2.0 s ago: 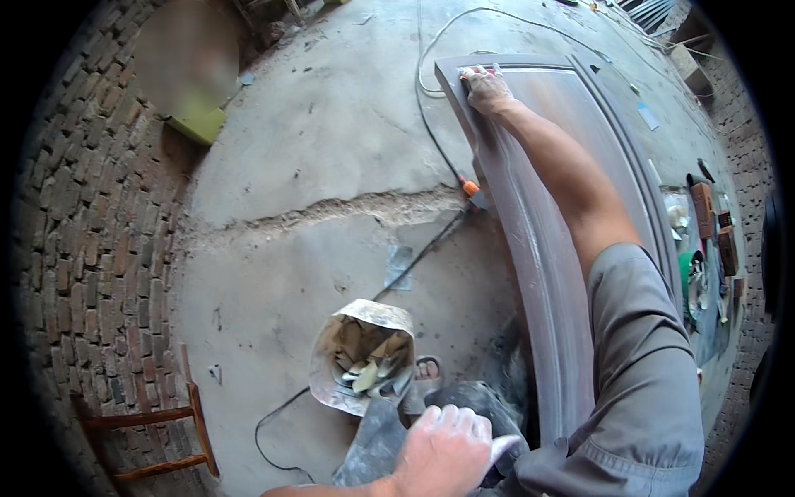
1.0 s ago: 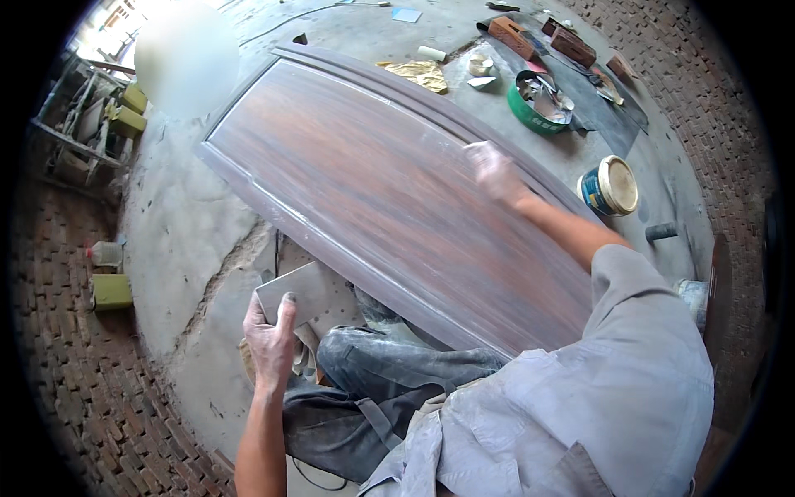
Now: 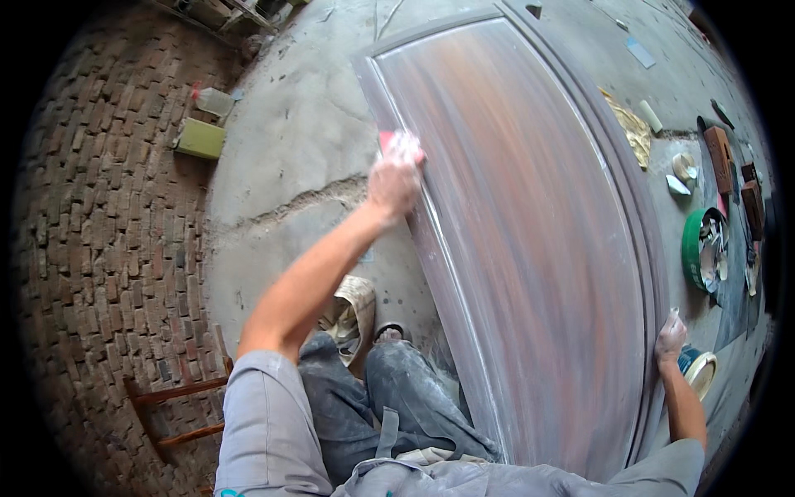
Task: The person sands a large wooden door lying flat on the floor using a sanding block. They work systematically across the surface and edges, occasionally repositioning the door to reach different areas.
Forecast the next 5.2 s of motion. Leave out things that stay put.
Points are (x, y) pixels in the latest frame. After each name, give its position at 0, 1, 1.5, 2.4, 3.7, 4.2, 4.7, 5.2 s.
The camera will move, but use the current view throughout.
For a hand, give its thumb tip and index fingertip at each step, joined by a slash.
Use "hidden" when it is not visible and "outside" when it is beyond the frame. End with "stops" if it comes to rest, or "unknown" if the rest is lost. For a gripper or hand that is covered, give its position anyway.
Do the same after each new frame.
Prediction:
red sanding block: (397, 147) (309, 150) (586, 165) (534, 61) (346, 61) (355, 59) (423, 28) (437, 19)
left hand: (418, 164)/(416, 143) (335, 159)/(337, 143) (576, 179)/(595, 170) (536, 60)/(532, 68) (363, 62)/(370, 58) (373, 61)/(374, 55) (440, 31)/(441, 30) (458, 20)/(453, 25)
right hand: (676, 310)/(667, 321) (666, 290)/(655, 303) (662, 326)/(653, 340) (671, 335)/(660, 349) (670, 333)/(658, 340) (669, 331)/(657, 339) (669, 341)/(658, 347) (670, 346)/(659, 351)

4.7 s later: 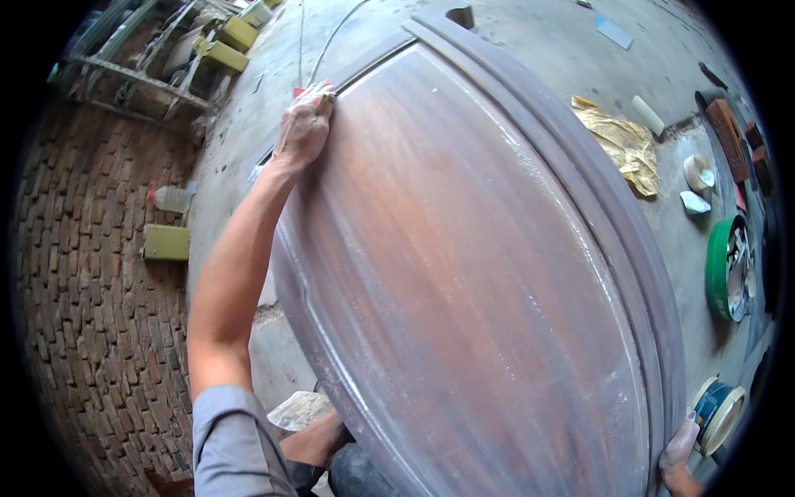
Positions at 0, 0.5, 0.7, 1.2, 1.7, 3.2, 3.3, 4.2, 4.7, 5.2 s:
red sanding block: (309, 94) (329, 72) (365, 42) (298, 100) (385, 57) (349, 83) (353, 95) (430, 35) (578, 213) (441, 162)
left hand: (330, 93)/(337, 87) (356, 65)/(355, 73) (388, 44)/(386, 46) (319, 99)/(319, 100) (399, 71)/(399, 72) (387, 101)/(387, 104) (390, 109)/(390, 107) (451, 49)/(460, 35) (556, 241)/(595, 217) (445, 170)/(454, 151)

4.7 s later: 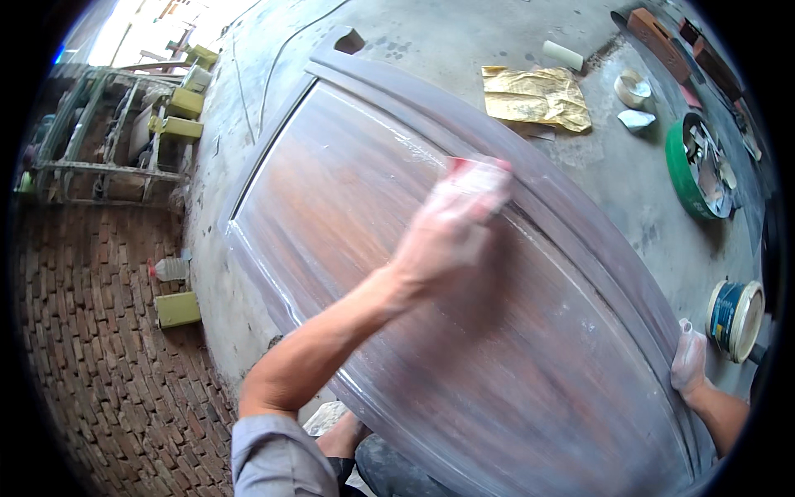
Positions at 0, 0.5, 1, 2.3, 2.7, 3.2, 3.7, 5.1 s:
red sanding block: (477, 175) (361, 176) (269, 166) (301, 215) (303, 233) (237, 214) (277, 259) (284, 301)
left hand: (467, 206)/(494, 172) (365, 181)/(369, 163) (291, 167)/(298, 159) (309, 216)/(314, 205) (310, 228)/(310, 210) (265, 212)/(269, 208) (295, 275)/(296, 257) (309, 307)/(293, 287)
right hand: (686, 326)/(677, 335) (693, 325)/(679, 336) (687, 315)/(680, 334) (693, 317)/(684, 334) (694, 317)/(688, 333) (691, 313)/(684, 323) (693, 310)/(686, 326) (690, 299)/(687, 313)

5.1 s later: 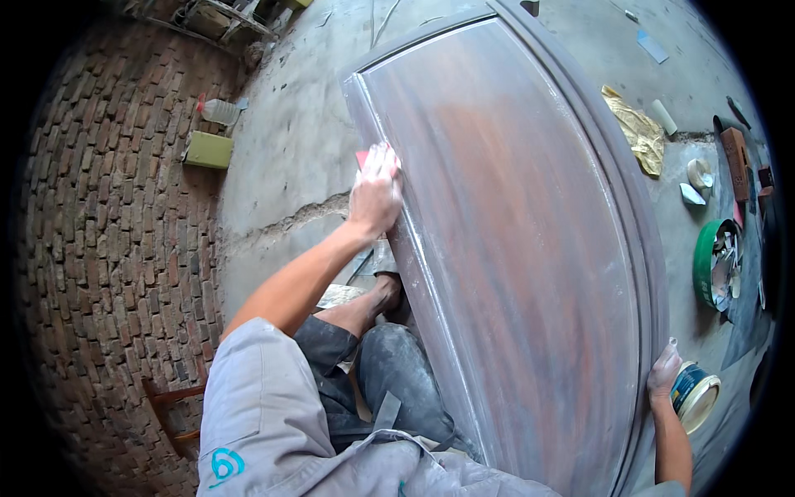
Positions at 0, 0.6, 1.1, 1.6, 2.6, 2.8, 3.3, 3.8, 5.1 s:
red sanding block: (375, 160) (370, 162) (369, 145) (441, 241) (426, 100) (487, 199) (499, 166) (486, 96) (571, 176)
left hand: (398, 176)/(390, 153) (388, 177)/(384, 157) (384, 159)/(387, 143) (442, 246)/(453, 223) (461, 128)/(459, 122) (498, 215)/(505, 198) (507, 186)/(518, 172) (504, 146)/(515, 133) (577, 243)/(590, 227)

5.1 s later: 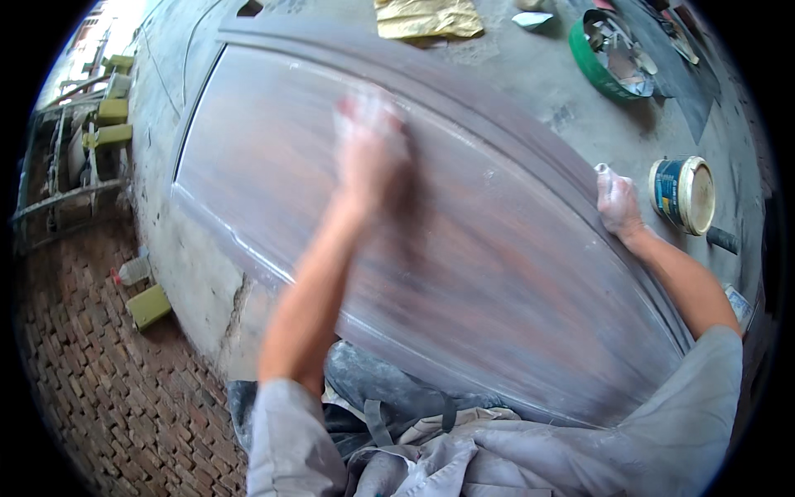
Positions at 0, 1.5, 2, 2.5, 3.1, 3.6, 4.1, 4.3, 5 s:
red sanding block: (368, 112) (510, 183) (595, 253) (472, 132) (482, 157) (465, 157) (443, 176) (567, 296) (599, 348)
left hand: (424, 159)/(425, 135) (309, 355)/(306, 316) (388, 409)/(379, 373) (420, 443)/(423, 406) (424, 447)/(430, 412) (433, 441)/(440, 403) (431, 439)/(440, 404) (415, 445)/(423, 411) (424, 452)/(432, 417)
right hand: (600, 171)/(601, 181) (513, 216)/(513, 180) (591, 281)/(596, 256) (491, 172)/(489, 151) (483, 189)/(472, 160) (463, 191)/(452, 165) (452, 217)/(444, 197) (559, 311)/(553, 286) (583, 340)/(586, 317)

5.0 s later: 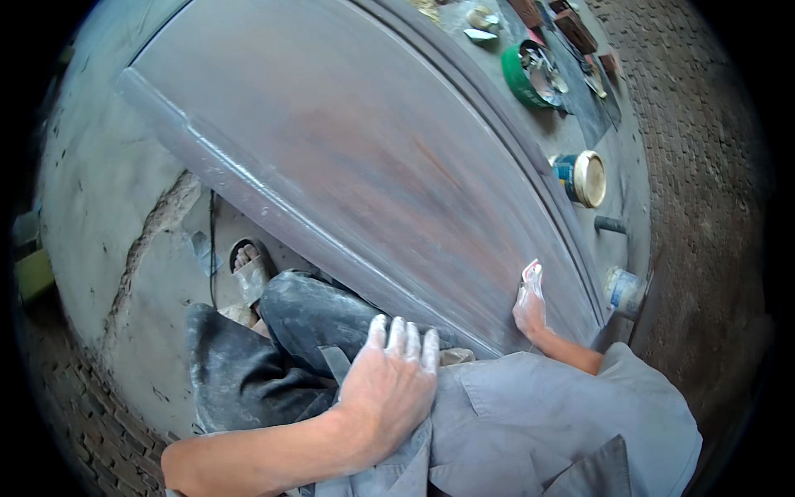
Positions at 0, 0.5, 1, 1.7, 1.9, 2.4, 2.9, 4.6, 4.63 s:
red sanding block: (532, 275) (515, 264) (471, 230) (505, 296) (370, 162) (462, 268) (467, 296) (316, 118) (330, 138)
left hand: (424, 374)/(421, 326) (417, 363)/(413, 317) (411, 351)/(402, 306) (409, 376)/(408, 334) (405, 353)/(399, 314) (409, 370)/(408, 331) (410, 375)/(405, 336) (419, 361)/(403, 346) (416, 359)/(400, 344)
right hand: (514, 271)/(514, 249) (505, 277)/(502, 254) (466, 255)/(457, 227) (499, 306)/(488, 281) (377, 197)/(365, 165) (462, 289)/(450, 265) (463, 312)/(448, 286) (342, 158)/(321, 130) (347, 167)/(324, 139)

